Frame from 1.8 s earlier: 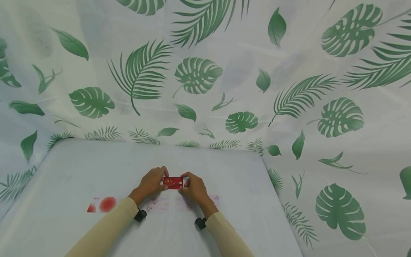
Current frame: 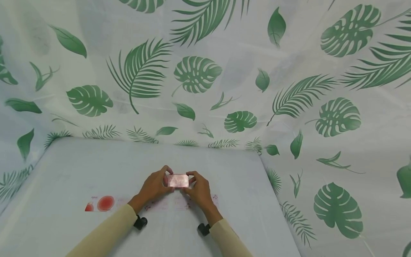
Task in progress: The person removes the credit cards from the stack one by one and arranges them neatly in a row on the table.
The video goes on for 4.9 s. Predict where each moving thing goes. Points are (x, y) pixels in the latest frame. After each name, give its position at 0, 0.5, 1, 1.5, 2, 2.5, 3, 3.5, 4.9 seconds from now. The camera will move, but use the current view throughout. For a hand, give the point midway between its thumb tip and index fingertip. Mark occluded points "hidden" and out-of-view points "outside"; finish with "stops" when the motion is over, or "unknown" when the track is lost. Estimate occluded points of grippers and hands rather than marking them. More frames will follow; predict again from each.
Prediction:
red VIP card: (178, 181) (180, 183) (183, 185) (188, 187) (189, 188) (190, 190) (188, 192) (184, 192) (173, 189)
left hand: (181, 181) (182, 182) (186, 184) (191, 186) (191, 187) (191, 189) (189, 190) (185, 190) (174, 189)
right hand: (191, 180) (194, 183) (197, 184) (201, 187) (203, 188) (203, 190) (201, 192) (197, 191) (187, 189)

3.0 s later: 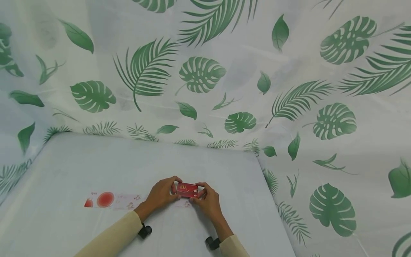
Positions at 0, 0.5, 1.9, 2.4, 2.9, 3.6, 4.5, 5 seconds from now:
red VIP card: (187, 190) (184, 190) (173, 187) (170, 188) (175, 188) (187, 190) (199, 190) (204, 192)
left hand: (189, 188) (185, 188) (175, 187) (172, 188) (177, 188) (188, 189) (198, 189) (203, 190)
right hand: (201, 191) (197, 189) (187, 187) (183, 188) (189, 189) (200, 190) (212, 190) (217, 192)

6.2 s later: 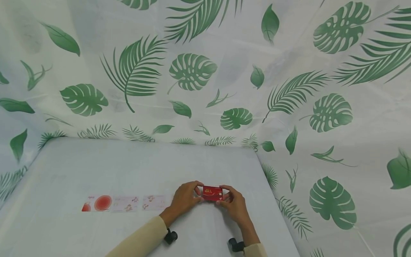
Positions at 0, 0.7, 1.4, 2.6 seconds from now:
red VIP card: (213, 193) (218, 195) (223, 195) (228, 197)
left hand: (210, 192) (217, 192) (221, 193) (225, 195)
right hand: (225, 194) (231, 194) (236, 195) (241, 196)

